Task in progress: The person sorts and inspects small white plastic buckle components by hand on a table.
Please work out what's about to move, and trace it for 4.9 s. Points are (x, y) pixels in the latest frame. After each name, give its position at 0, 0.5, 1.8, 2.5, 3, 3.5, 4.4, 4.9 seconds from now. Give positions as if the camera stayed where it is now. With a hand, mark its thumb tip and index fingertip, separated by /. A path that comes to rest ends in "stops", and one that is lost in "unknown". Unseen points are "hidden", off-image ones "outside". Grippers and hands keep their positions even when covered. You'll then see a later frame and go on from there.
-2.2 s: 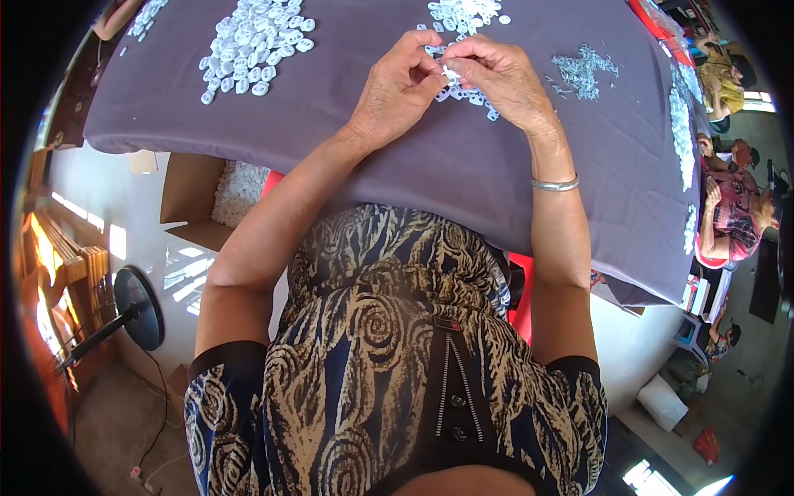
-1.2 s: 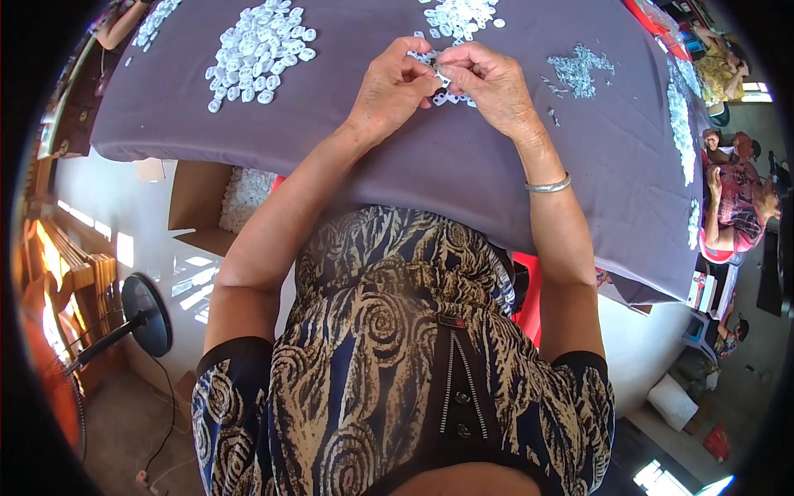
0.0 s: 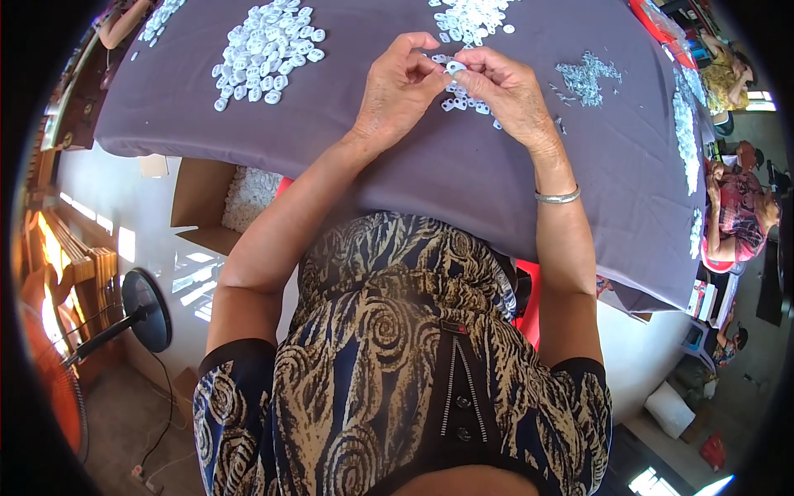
white plastic buckle base: (450, 77) (453, 82) (440, 72) (453, 83) (461, 89) (461, 90) (461, 82) (467, 80)
white oval buckle cover: hidden hidden hidden (477, 86) (471, 72) stops
left hand: (447, 75)/(437, 47) (450, 82)/(441, 54) (434, 72)/(428, 47) (452, 83)/(445, 59) (459, 90)/(454, 64) (457, 89)/(454, 64) (457, 83)/(454, 60) (457, 69)/(458, 50)
right hand: (459, 73)/(454, 62) (466, 61)/(460, 60) (488, 78)/(493, 81) (482, 91)/(487, 89) (478, 68)/(472, 63) (474, 70)/(469, 64) (463, 93)/(460, 74) (469, 86)/(466, 62)

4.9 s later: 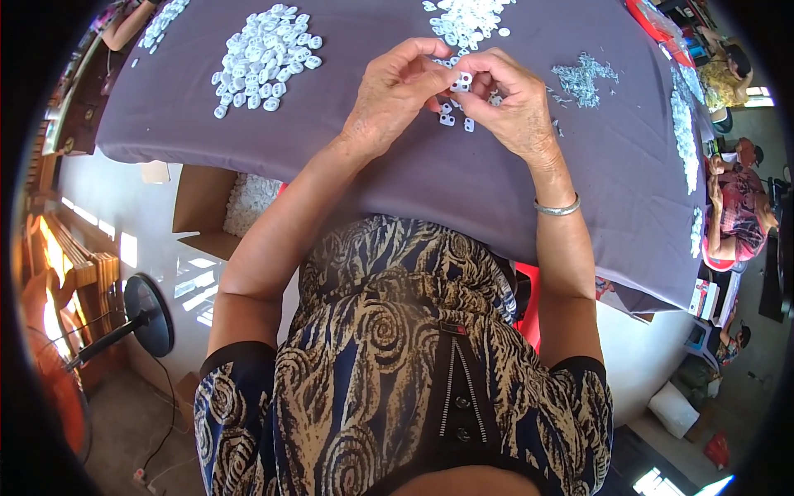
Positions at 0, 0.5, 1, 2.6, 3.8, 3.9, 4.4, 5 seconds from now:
white plastic buckle base: (460, 84) (456, 88) (453, 106) hidden hidden hidden hidden hidden
white oval buckle cover: (462, 81) (457, 86) (453, 105) hidden hidden hidden hidden hidden
white plastic buckle base: hidden hidden hidden hidden hidden hidden (416, 63) (449, 89)
left hand: (451, 74)/(451, 56) (447, 80)/(443, 63) (447, 94)/(453, 78) (424, 52)/(413, 86) (450, 94)/(452, 69) (448, 94)/(448, 69) (408, 70)/(410, 62) (443, 89)/(447, 64)
right hand: (463, 91)/(460, 67) (452, 97)/(450, 71) (441, 111)/(458, 101) (478, 92)/(480, 81) (466, 98)/(459, 75) (459, 98)/(454, 74) (463, 99)/(466, 93) (460, 86)/(453, 73)

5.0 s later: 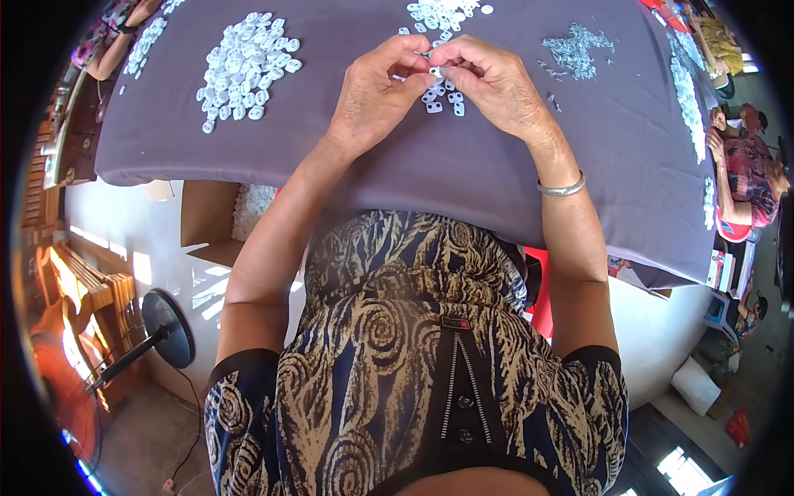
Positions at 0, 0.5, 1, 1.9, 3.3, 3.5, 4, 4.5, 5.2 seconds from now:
white plastic buckle base: (435, 73) (425, 70) (420, 71) (435, 74) (437, 76) (435, 76) (404, 49) (372, 38) (373, 40)
left hand: (429, 74)/(430, 48) (424, 75)/(425, 54) (420, 72)/(422, 49) (434, 75)/(434, 49) (429, 79)/(429, 53) (428, 77)/(425, 52) (394, 52)/(394, 23) (364, 37)/(356, 17) (364, 41)/(357, 20)
right hand: (446, 69)/(437, 56) (440, 66)/(437, 44) (550, 60)/(551, 56) (496, 56)/(489, 54) (431, 62)/(437, 68) (429, 61)/(436, 68) (450, 49)/(448, 51) (422, 64)/(423, 59) (406, 77)/(403, 65)

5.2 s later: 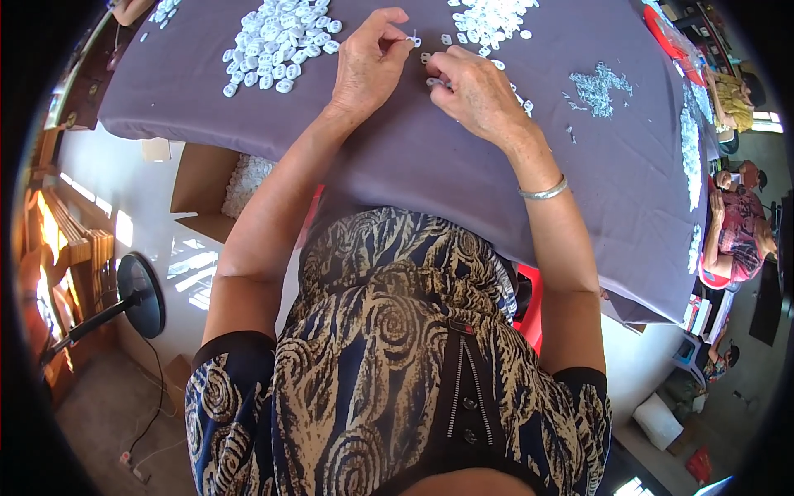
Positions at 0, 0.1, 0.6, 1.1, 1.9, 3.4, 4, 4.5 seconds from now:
white plastic buckle base: (414, 41) (416, 43) (427, 54) (460, 88) (456, 84) (462, 86) (462, 76) (463, 74)
white oval buckle cover: (434, 82) (435, 84) (468, 66) (485, 58) (475, 81) (463, 79) (465, 71) (465, 70)
left hand: (405, 40)/(405, 18) (408, 44)/(405, 20) (422, 54)/(418, 29) (457, 85)/(456, 55) (451, 82)/(449, 55) (458, 85)/(458, 56) (456, 80)/(457, 52) (460, 70)/(465, 56)
right hand: (439, 84)/(438, 72) (441, 85)/(437, 72) (468, 65)/(465, 61) (485, 59)/(484, 57) (483, 80)/(483, 75) (470, 75)/(463, 68) (461, 86)/(464, 71) (461, 83)/(462, 62)

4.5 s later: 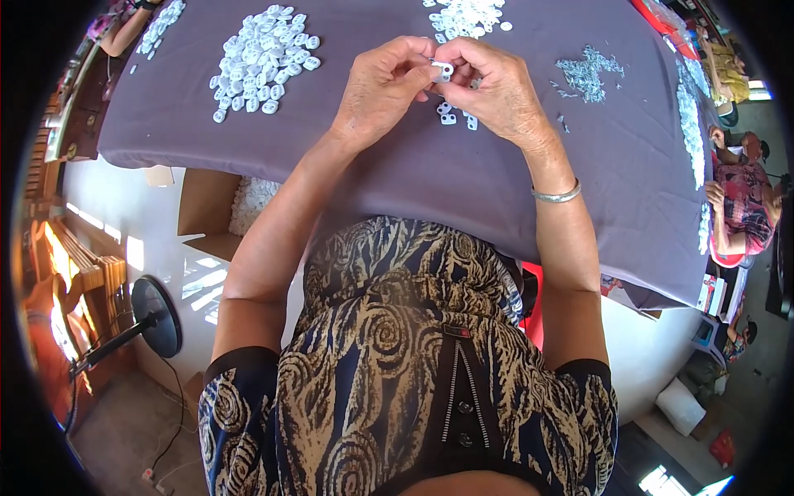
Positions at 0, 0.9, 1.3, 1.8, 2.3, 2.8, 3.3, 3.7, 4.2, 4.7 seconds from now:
white plastic buckle base: hidden hidden hidden (405, 63) (405, 63) (408, 62) (429, 72) (449, 83) (443, 76) (432, 67)
left hand: (437, 70)/(441, 55) (430, 82)/(447, 59) (437, 76)/(456, 56) (294, 30)/(297, 13) (397, 58)/(400, 45) (407, 68)/(409, 57) (421, 74)/(423, 63) (440, 81)/(445, 63) (434, 72)/(435, 56) (425, 64)/(427, 58)
right hand: (441, 84)/(439, 62) (430, 98)/(446, 88) (423, 96)/(436, 80) (495, 39)/(503, 48) (473, 71)/(474, 63) (464, 83)/(467, 79) (457, 95)/(462, 91) (455, 84)/(457, 86) (451, 71)/(448, 63) (447, 72)/(445, 63)

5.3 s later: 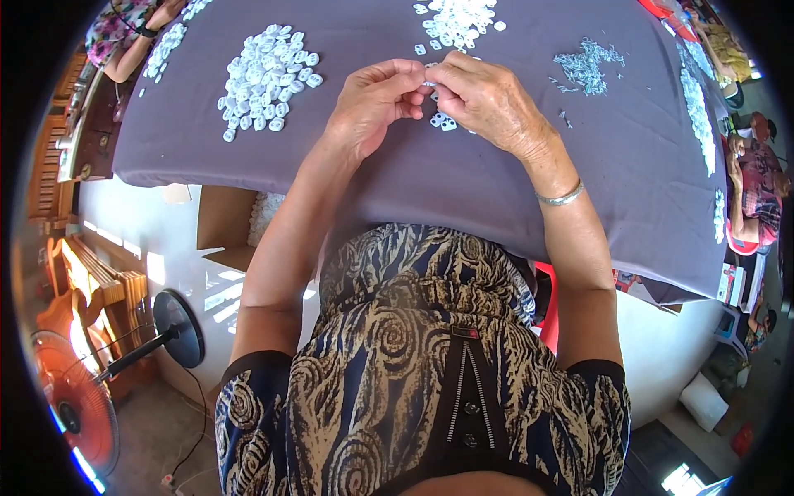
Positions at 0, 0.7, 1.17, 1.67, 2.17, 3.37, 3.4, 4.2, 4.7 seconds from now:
white plastic buckle base: (428, 84) (433, 71) (429, 71) (415, 76) (426, 85) (457, 96) stops
left hand: (420, 69)/(427, 72) (430, 75)/(436, 63) (425, 77)/(428, 63) (414, 81)/(413, 55) (422, 86)/(420, 60) (454, 95)/(449, 68) (454, 96)/(448, 68) (453, 96)/(449, 68) (450, 97)/(448, 87)
right hand: (447, 88)/(432, 73) (448, 68)/(438, 69) (440, 75)/(436, 76) (524, 27)/(523, 35) (599, 102)/(599, 100) (496, 80)/(488, 78) (489, 79)/(482, 76) (461, 79)/(457, 80) (455, 82)/(453, 81)

